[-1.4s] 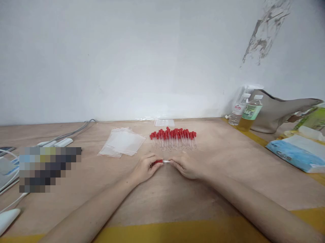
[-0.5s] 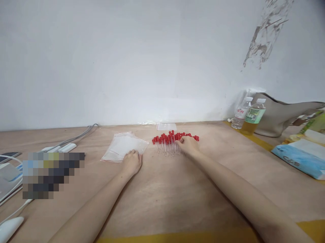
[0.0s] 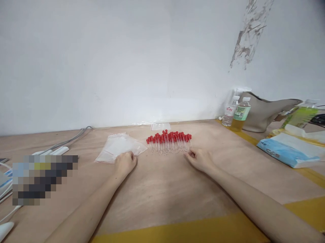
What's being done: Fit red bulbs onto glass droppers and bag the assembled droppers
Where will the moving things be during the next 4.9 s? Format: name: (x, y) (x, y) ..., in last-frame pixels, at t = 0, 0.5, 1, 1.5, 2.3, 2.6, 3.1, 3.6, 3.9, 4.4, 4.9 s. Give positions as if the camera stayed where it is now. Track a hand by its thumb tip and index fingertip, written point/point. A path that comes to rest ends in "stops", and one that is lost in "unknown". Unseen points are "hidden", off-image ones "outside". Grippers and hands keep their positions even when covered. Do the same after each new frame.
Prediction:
clear zip bag: (131, 148) (159, 168) (163, 168) (166, 170) (166, 172) (166, 172) (167, 173) (171, 171) stops
glass dropper with red bulb: hidden (191, 141) (188, 139) (188, 134) (183, 162) (180, 167) (176, 171) (177, 172) (173, 176) stops
left hand: (133, 157)/(132, 159) (154, 175)/(156, 175) (159, 188)/(168, 174) (162, 196)/(171, 177) (162, 184)/(167, 168) (162, 185)/(168, 170) (165, 186)/(171, 171) (159, 186)/(166, 176) (159, 186)/(166, 175) (161, 186)/(163, 183) (161, 187)/(167, 180)
right hand: (187, 153)/(192, 158) (189, 152)/(193, 158) (184, 137)/(186, 133) (186, 135)/(190, 127) (183, 160)/(188, 154) (182, 172)/(187, 165) (177, 176)/(181, 171) (189, 172)/(182, 167) (184, 171)/(185, 173) (191, 147)/(194, 143) (189, 140)/(191, 136)

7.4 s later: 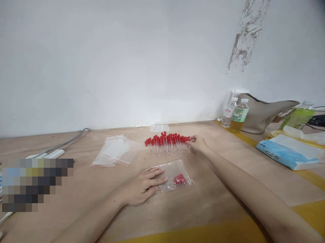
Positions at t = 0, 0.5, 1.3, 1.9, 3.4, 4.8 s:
glass dropper with red bulb: (189, 144) (187, 141) (189, 160) (181, 166) (172, 178) (172, 178)
glass dropper with red bulb: hidden hidden hidden hidden (191, 144) (180, 169)
left hand: (158, 188)/(168, 179) (165, 194)/(167, 176) (161, 189)/(166, 175) (161, 189)/(165, 171) unknown
right hand: (188, 142)/(189, 140) (183, 139)/(184, 138) (193, 151)/(196, 150) (187, 161)/(190, 160) (187, 136)/(188, 137) (185, 166)/(187, 165)

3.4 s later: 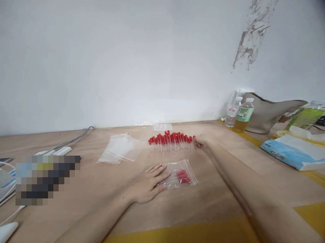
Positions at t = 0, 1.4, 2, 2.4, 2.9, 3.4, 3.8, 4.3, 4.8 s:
glass dropper with red bulb: (194, 142) (185, 167) (176, 172) stops
glass dropper with red bulb: hidden hidden hidden (191, 143) (191, 142) (204, 153) (195, 159) (184, 167) (177, 170)
right hand: (191, 135)/(191, 136) (189, 164)/(191, 163) (189, 170)/(186, 165) (194, 150)/(194, 149) (189, 141)/(189, 140) (202, 155)/(205, 144) (197, 155)/(201, 152) (189, 165)/(187, 165) (186, 163)/(184, 165)

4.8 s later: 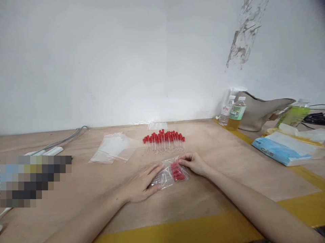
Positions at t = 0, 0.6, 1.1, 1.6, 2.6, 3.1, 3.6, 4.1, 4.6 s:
clear zip bag: (170, 173) (169, 173) (171, 175) (172, 175) (193, 140) stops
clear zip bag: hidden hidden (123, 148) (123, 148) (126, 146) (139, 178) (147, 177) (162, 170) (162, 171)
glass dropper with red bulb: hidden hidden hidden hidden (184, 143) (184, 142) (184, 141) (186, 154) (185, 154)
right hand: (178, 162)/(176, 163) (183, 167)/(178, 168) (182, 172)/(180, 172) (178, 166)/(178, 164) (199, 140)/(204, 140) (183, 142)/(185, 142) (180, 140)/(182, 137) (186, 151)/(192, 144) (184, 151)/(189, 146)

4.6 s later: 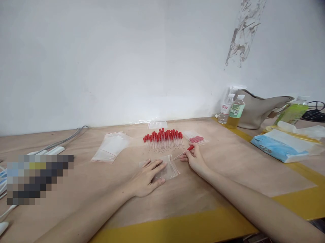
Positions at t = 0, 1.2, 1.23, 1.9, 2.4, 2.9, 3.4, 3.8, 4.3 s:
clear zip bag: (162, 169) (168, 166) (168, 166) (172, 167) stops
glass dropper with red bulb: (185, 153) (171, 169) (171, 171) (172, 174) stops
glass dropper with red bulb: hidden hidden hidden hidden (180, 139) (191, 138) (191, 155) stops
left hand: (163, 180)/(167, 163) (160, 179)/(164, 163) (159, 179)/(164, 163) (159, 178)/(166, 172) (160, 180)/(168, 173) stops
right hand: (184, 149)/(189, 145) (181, 165)/(179, 169) (181, 165)/(179, 170) (184, 153)/(186, 151) (180, 138)/(181, 136) (190, 138)/(189, 134) (193, 152)/(196, 146) (195, 152)/(198, 146) (192, 153)/(196, 149)

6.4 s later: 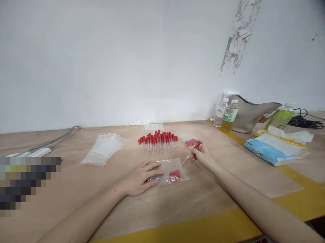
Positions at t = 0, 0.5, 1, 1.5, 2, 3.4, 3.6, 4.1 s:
glass dropper with red bulb: (192, 152) (177, 162) (166, 171) stops
glass dropper with red bulb: hidden hidden (178, 143) (178, 143) (181, 140) (166, 166) stops
left hand: (158, 182)/(164, 174) (158, 183)/(164, 166) stops
right hand: (191, 150)/(194, 141) (183, 158)/(184, 157) (177, 167)/(176, 166) (180, 143)/(181, 144) (178, 139)/(180, 141) (177, 161)/(174, 156) (177, 165)/(173, 155) (179, 166)/(179, 158)

